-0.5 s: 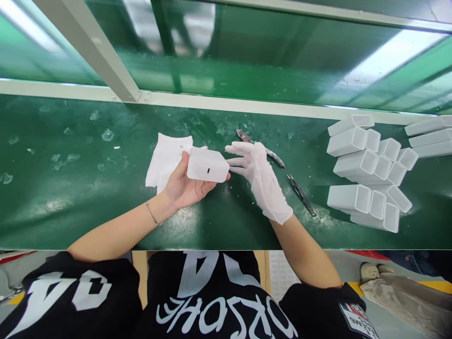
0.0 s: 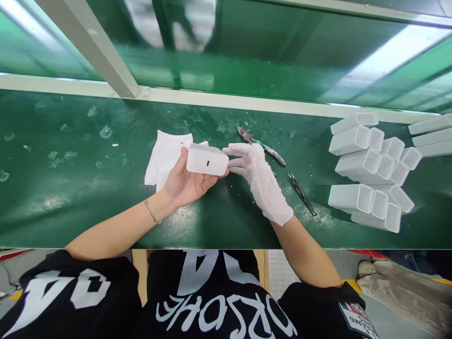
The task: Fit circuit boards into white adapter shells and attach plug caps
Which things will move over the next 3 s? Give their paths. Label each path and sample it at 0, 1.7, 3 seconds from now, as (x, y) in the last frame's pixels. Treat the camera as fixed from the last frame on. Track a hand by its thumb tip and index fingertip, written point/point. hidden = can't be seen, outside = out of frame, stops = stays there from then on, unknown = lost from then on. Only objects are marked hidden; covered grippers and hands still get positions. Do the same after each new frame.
right hand: (253, 153)/(229, 149) (260, 139)/(252, 130) (358, 105)/(361, 86)

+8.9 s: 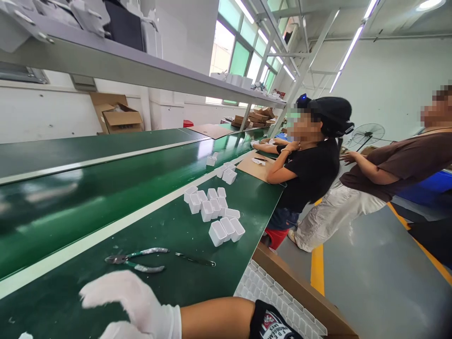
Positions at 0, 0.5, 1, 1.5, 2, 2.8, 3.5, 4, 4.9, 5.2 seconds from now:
right hand: outside/(64, 329) outside (122, 283)/(101, 282) (115, 286)/(101, 284) (116, 299)/(99, 292) (100, 307)/(114, 309) (117, 298)/(100, 300) (114, 300)/(100, 309) (89, 324)/(113, 317) (89, 327)/(117, 322)

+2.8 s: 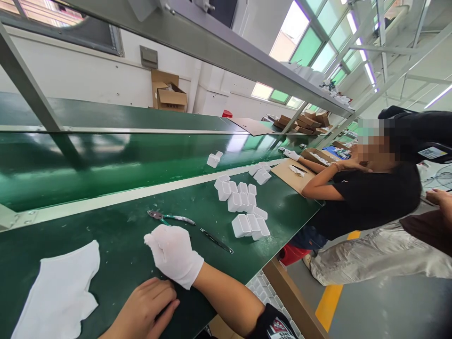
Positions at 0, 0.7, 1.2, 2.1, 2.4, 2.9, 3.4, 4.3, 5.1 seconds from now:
left hand: (172, 296)/(176, 312) (171, 297)/(176, 311) (172, 296)/(177, 311) (173, 295)/(176, 313) (172, 297)/(175, 315) (174, 297)/(176, 315) (173, 298)/(175, 317) (173, 297)/(177, 315) (174, 305)/(174, 322)
right hand: (141, 243)/(150, 249) (153, 242)/(142, 238) (152, 242)/(141, 245) (133, 252)/(148, 255) (133, 253)/(151, 260) (145, 249)/(138, 249) (135, 252)/(147, 259) (148, 247)/(137, 245) (158, 239)/(144, 234)

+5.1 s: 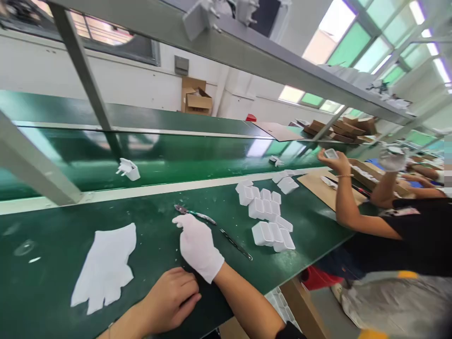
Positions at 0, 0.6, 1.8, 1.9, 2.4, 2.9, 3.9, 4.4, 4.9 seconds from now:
circuit board with wired white plug cap: (275, 161) (275, 161) (275, 161) (275, 161) (275, 161) (275, 161) (229, 158) (205, 156) (206, 279)
right hand: (184, 231)/(172, 224) (195, 212)/(190, 210) (193, 212)/(189, 208) (192, 212)/(188, 208) (197, 207)/(190, 205) (193, 204)/(195, 202) unknown

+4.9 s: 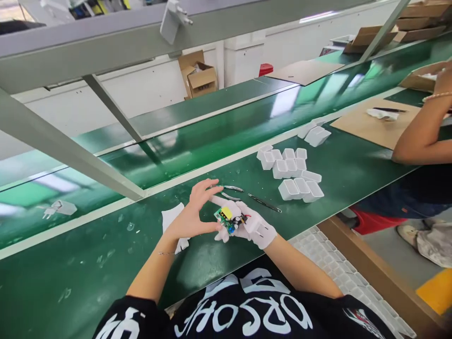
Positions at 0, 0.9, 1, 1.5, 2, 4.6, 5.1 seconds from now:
circuit board with wired white plug cap: (230, 219) (285, 203) (293, 200) (386, 213) (357, 189) (199, 185) (194, 183)
hollow white adapter shell: (288, 189) (288, 189) (288, 189) (292, 186) (242, 180) (182, 174) (182, 176)
left hand: (226, 229)/(225, 193) (260, 219)/(254, 205) (265, 218)/(259, 205) (291, 199)/(289, 180) (249, 177)/(238, 169) (188, 170)/(190, 154) (188, 172)/(191, 158)
right hand: (232, 198)/(215, 197) (262, 212)/(261, 191) (271, 208)/(268, 190) (374, 217)/(360, 205) (294, 180)/(274, 174) (186, 172)/(179, 181) (184, 175)/(181, 185)

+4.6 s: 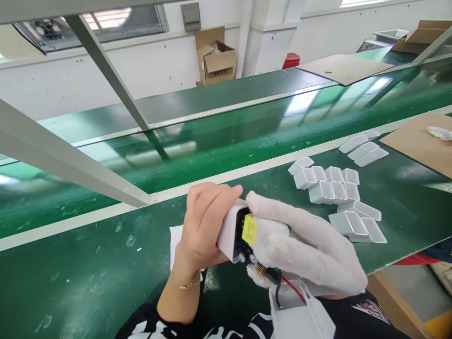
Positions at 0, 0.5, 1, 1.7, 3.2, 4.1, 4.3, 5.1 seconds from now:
circuit board with wired white plug cap: (263, 256) (260, 258) (249, 259) (246, 253) (194, 206) (243, 229) (244, 233) (247, 239)
hollow white adapter shell: (232, 229) (234, 235) (229, 236) (255, 231) (197, 210) (252, 225) (249, 225) (253, 224)
left hand: (240, 220)/(247, 192) (241, 224)/(247, 197) (245, 220)/(243, 200) (259, 224)/(253, 198) (204, 211)/(198, 199) (241, 211)/(239, 191) (241, 211)/(240, 195) (251, 219)/(235, 195)
right hand: (252, 243)/(232, 251) (244, 244)/(232, 255) (251, 252)/(229, 247) (237, 239)/(222, 169) outside/(340, 158) unknown

